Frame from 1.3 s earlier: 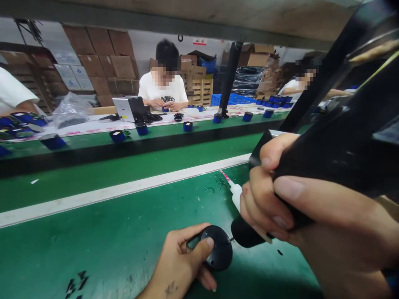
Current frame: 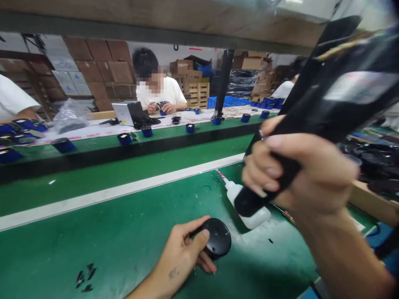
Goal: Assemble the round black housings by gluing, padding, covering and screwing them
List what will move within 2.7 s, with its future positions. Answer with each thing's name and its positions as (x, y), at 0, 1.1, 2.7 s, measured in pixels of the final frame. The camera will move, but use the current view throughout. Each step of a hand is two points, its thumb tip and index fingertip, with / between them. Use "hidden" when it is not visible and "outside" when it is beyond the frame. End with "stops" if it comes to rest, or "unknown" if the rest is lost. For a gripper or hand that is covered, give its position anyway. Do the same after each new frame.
round black housing: (216, 238) (216, 237) (181, 152)
black electric screwdriver: (305, 133) (376, 113) hidden
left hand: (216, 227)/(210, 219) (217, 227)/(210, 218) (182, 146)/(180, 147)
right hand: (270, 141)/(276, 133) (327, 112)/(351, 124) unknown

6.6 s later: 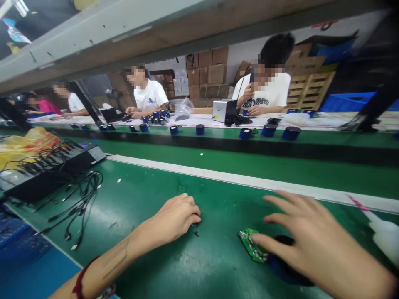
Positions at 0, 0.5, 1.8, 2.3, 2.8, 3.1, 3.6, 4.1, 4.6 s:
round black housing with battery: (287, 260) (287, 260) (287, 260) (287, 260) (297, 255) (297, 254) (288, 257) (284, 251) (289, 255)
green circuit board with grey back: (252, 246) (277, 240) (286, 259) (296, 247) (300, 239) (305, 252) (292, 256) (285, 252) (287, 256)
small black plastic piece: hidden hidden (268, 246) (274, 241) (278, 236) (281, 234) (279, 238) hidden hidden
left hand: (199, 216)/(200, 223) (200, 211)/(199, 221) (280, 249)/(267, 250) (296, 238)/(283, 234) (294, 259)/(282, 229) (288, 247)/(289, 235) (281, 243)/(290, 234) (298, 249)/(300, 242) (290, 246)/(299, 247)

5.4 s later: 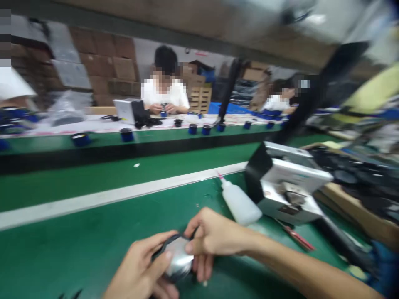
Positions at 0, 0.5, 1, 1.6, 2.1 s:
round black housing with battery: (176, 257) (179, 255) (182, 252) (169, 272) (166, 276)
green circuit board with grey back: (177, 256) (178, 253) (180, 251) (182, 263) (181, 265)
round black cover: hidden hidden (240, 241) (228, 270) (223, 271)

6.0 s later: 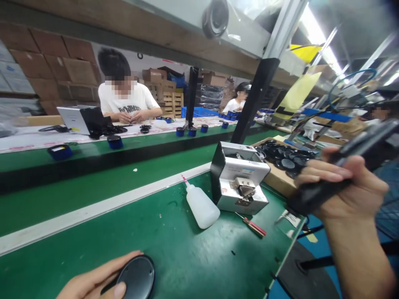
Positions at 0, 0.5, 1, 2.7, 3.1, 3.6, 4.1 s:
black electric screwdriver: (340, 173) (301, 150) (283, 166) (267, 162) (131, 188) (122, 187) hidden
round black housing with battery: hidden hidden (144, 283) hidden (157, 291) (157, 288) (152, 294)
round black cover: hidden hidden (150, 277) hidden (164, 282) (166, 282) (164, 285)
right hand: (334, 150)/(310, 152) (305, 122)/(295, 136) (260, 146)/(256, 154) (253, 145)/(255, 148) unknown

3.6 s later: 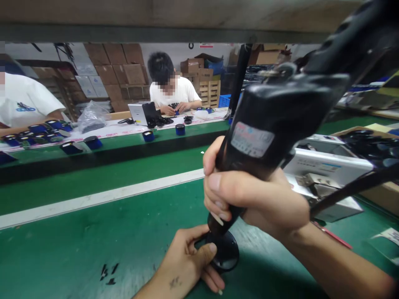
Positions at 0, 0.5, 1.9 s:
round black housing with battery: (222, 251) (222, 253) (224, 263)
round black cover: (223, 250) (222, 252) (225, 260)
left hand: (222, 242)/(218, 232) (222, 246)/(217, 223) (204, 255)/(212, 260)

